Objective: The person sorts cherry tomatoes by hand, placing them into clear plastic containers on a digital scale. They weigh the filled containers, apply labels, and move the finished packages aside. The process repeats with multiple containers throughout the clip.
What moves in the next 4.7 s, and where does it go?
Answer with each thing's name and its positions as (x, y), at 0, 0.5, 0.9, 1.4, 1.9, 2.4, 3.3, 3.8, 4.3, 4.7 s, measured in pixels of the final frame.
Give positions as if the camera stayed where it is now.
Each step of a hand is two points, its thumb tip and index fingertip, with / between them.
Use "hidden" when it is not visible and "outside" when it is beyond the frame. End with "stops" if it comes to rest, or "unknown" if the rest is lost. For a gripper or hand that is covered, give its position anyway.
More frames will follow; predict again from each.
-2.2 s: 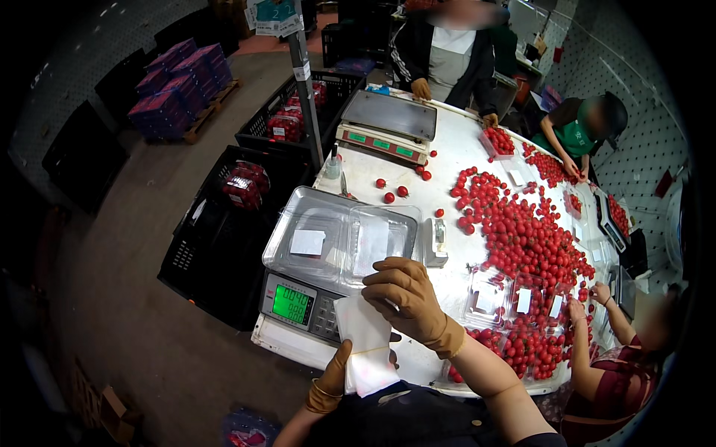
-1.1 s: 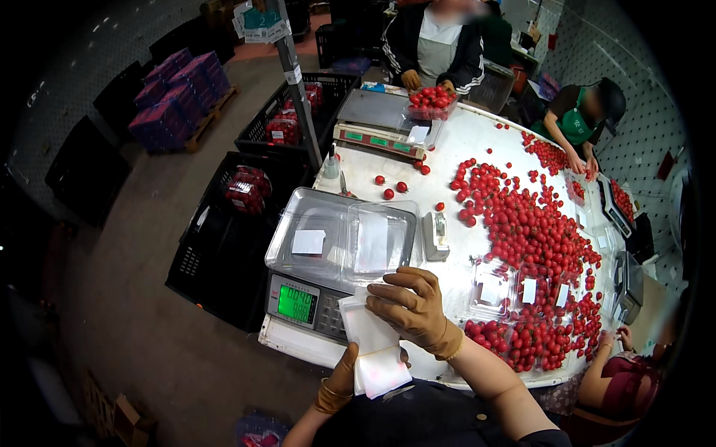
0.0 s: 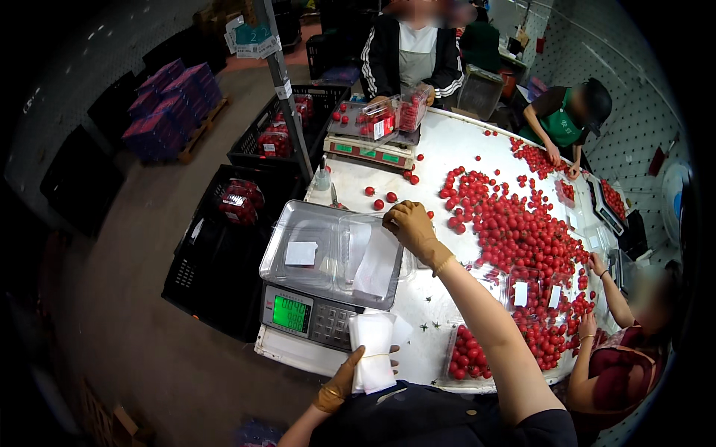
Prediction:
banded stack of white paper pads: (373, 353) (433, 350) (433, 350) (433, 350) (430, 344) (432, 289) (439, 294) stops
single white paper pad: (377, 260) (383, 247) (364, 251) stops
handful of cherry tomatoes: hidden hidden hidden hidden hidden hidden (458, 334) (454, 338) (450, 343) (438, 373)
left hand: (363, 345)/(390, 346) (390, 303)/(382, 286) (343, 284)/(347, 274) (330, 293)/(330, 278) (388, 365)/(393, 351) (399, 370)/(396, 346) (454, 341)/(462, 329) (472, 339)/(478, 322) (447, 333)/(457, 330) (430, 357)/(444, 356)
right hand: (386, 225)/(387, 224) (378, 282)/(381, 265) (398, 286)/(402, 277) (381, 297)/(370, 283) (417, 369)/(430, 340) (417, 314)/(425, 288) (456, 352)/(466, 341) (479, 335)/(485, 325) (491, 359)/(487, 358) (433, 391)/(446, 369)

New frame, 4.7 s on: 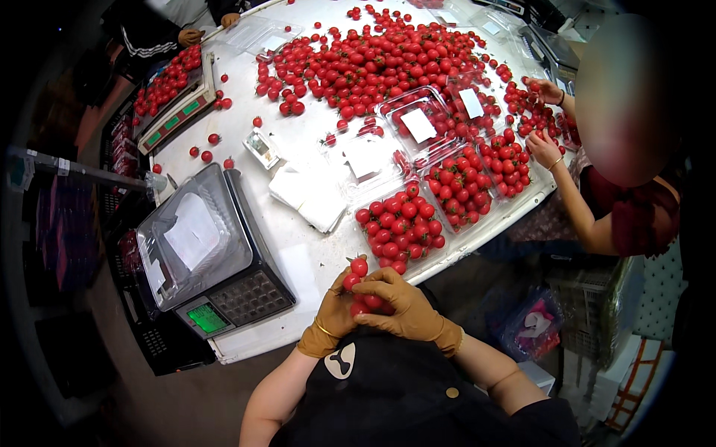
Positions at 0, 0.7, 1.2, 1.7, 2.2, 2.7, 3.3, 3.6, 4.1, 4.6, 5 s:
handful of cherry tomatoes: (360, 288) (355, 305) (350, 308) (345, 300) (344, 297) (344, 292) (283, 277) (163, 227) (198, 225) stops
left hand: (345, 272)/(364, 258) (342, 287)/(365, 274) (334, 283)/(357, 280) (320, 277)/(349, 276) (324, 277)/(351, 269) (325, 270)/(351, 263) (249, 263)/(265, 242) (142, 222)/(148, 200) (308, 231)/(306, 216) (408, 259)/(409, 235) (405, 258)/(407, 241)
right hand: (360, 319)/(357, 286) (360, 340)/(356, 314) (394, 231)/(401, 216) (384, 291)/(388, 265) (370, 307)/(375, 288) (422, 236)/(429, 221) (438, 206)/(436, 194) (414, 211)/(410, 198) (415, 213)/(409, 194) (437, 253)/(436, 246) (426, 255)/(425, 247)

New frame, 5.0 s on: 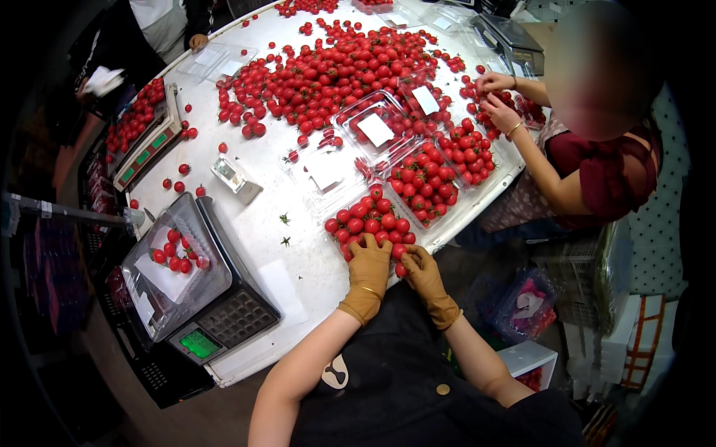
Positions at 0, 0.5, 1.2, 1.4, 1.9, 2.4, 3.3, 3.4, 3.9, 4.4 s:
handful of cherry tomatoes: (362, 241) (355, 253) (358, 310) (358, 308) (350, 310) (151, 251) (173, 263) stops
small handful of cherry tomatoes: hidden hidden hidden hidden hidden (353, 212) (342, 206) (290, 215) (186, 249) (193, 260)
left hand: (382, 260)/(381, 243) (351, 240)/(357, 230) (351, 288)/(378, 293) (348, 289)/(377, 292) (335, 284)/(365, 284) (152, 246)/(140, 235) (150, 254)/(154, 243) (138, 262)/(148, 247) (144, 265)/(161, 252) (149, 253)/(164, 241)
right hand: (401, 253)/(400, 246) (397, 239)/(392, 231) (363, 299)/(360, 275) (364, 300)/(358, 276) (368, 271)/(367, 256) (348, 216)/(356, 201) (338, 208)/(339, 203) (283, 221)/(286, 214) (191, 262)/(185, 239) (179, 237)/(174, 221)

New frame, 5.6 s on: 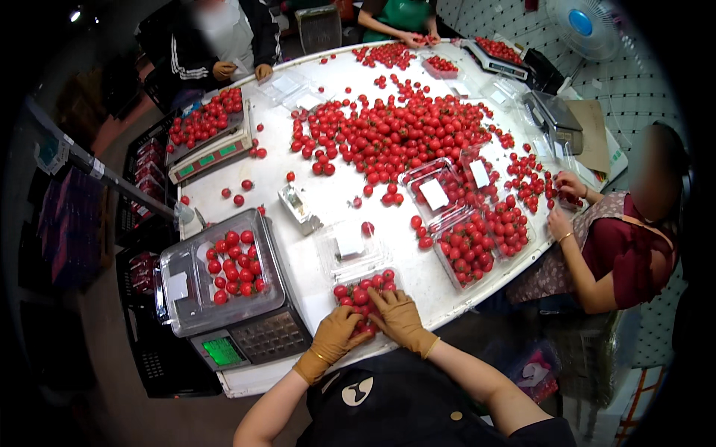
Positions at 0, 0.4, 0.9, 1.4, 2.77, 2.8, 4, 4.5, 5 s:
handful of cherry tomatoes: hidden hidden (351, 296) (347, 334) (240, 261) (234, 265) stops
single cherry tomato: hidden hidden hidden (377, 328) (479, 370) (477, 381) hidden hidden hidden
left hand: (368, 334)/(362, 315) (361, 306)/(369, 287) (360, 301)/(357, 286) (337, 323)/(364, 309) (274, 275)/(260, 246) (287, 279)/(278, 251) (344, 310)/(350, 302) (338, 321)/(340, 321) (356, 328)/(352, 319)
right hand: (372, 317)/(371, 289) (374, 316)/(372, 294) (378, 309)/(378, 295) (368, 334)/(363, 312) (470, 370)/(481, 369) (471, 379)/(481, 379) (365, 335)/(358, 326) (375, 320)/(368, 310) (369, 326)/(364, 314)

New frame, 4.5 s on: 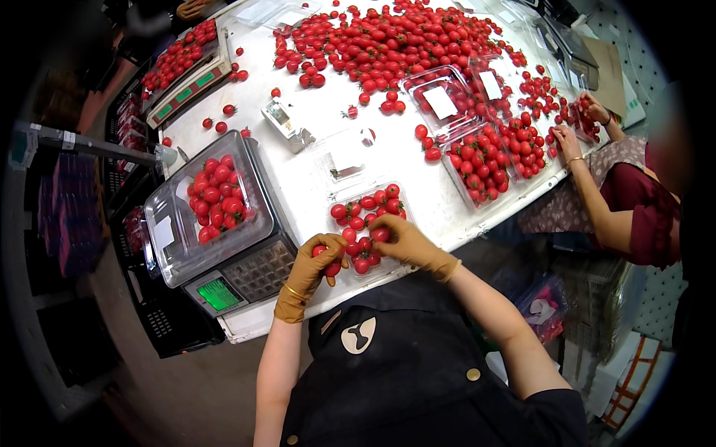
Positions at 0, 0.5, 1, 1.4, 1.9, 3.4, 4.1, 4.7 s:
handful of cherry tomatoes: (327, 259) (325, 264) (323, 270) (318, 291) (199, 237) (208, 206) stops
small handful of cherry tomatoes: (380, 234) (392, 235) (405, 236) (368, 263) (297, 203) (226, 189) stops
handful of cherry tomatoes: hidden hidden hidden hidden hidden (367, 212) (367, 221) (339, 230)
left hand: (336, 248)/(339, 247) (358, 255)/(354, 245) (328, 274)/(331, 253) (297, 284)/(308, 263) (176, 246)/(167, 225) (356, 228)/(358, 203) (361, 233)/(363, 223) (327, 213)/(347, 213)
right hand: (379, 245)/(371, 233) (373, 251)/(366, 238) (400, 245)/(387, 233) (372, 258)/(363, 261) (283, 211)/(282, 196) (389, 222)/(384, 205) (385, 225)/(379, 212) (389, 239)/(384, 224)

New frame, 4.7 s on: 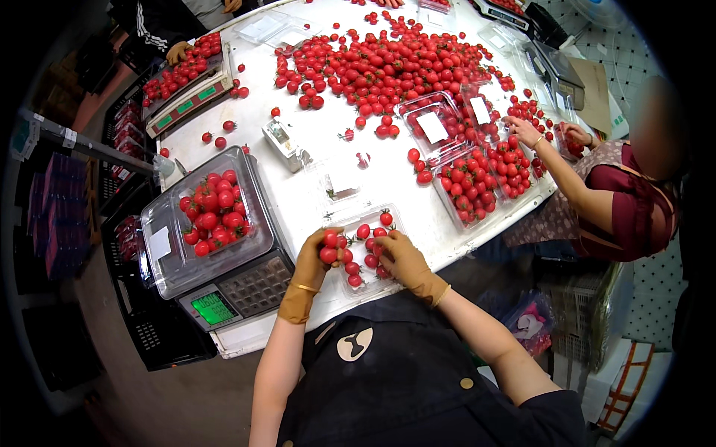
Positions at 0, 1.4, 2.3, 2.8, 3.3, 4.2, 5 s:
handful of cherry tomatoes: (333, 248) (325, 300) (204, 213) (207, 217) (207, 217) (207, 217) hidden
small handful of cherry tomatoes: hidden hidden hidden hidden hidden (392, 253) (214, 191)
left hand: (323, 232)/(341, 232) (293, 281)/(325, 265) (212, 222)/(186, 197) (197, 204)/(192, 191) (179, 215)/(174, 201) (382, 268)/(383, 265) (194, 199)/(203, 176)
right hand: (381, 257)/(376, 243) (366, 244)/(353, 229) (348, 241)/(344, 234) (224, 182)/(221, 164) (263, 211)/(242, 190) (389, 232)/(391, 228) (224, 205)/(212, 183)

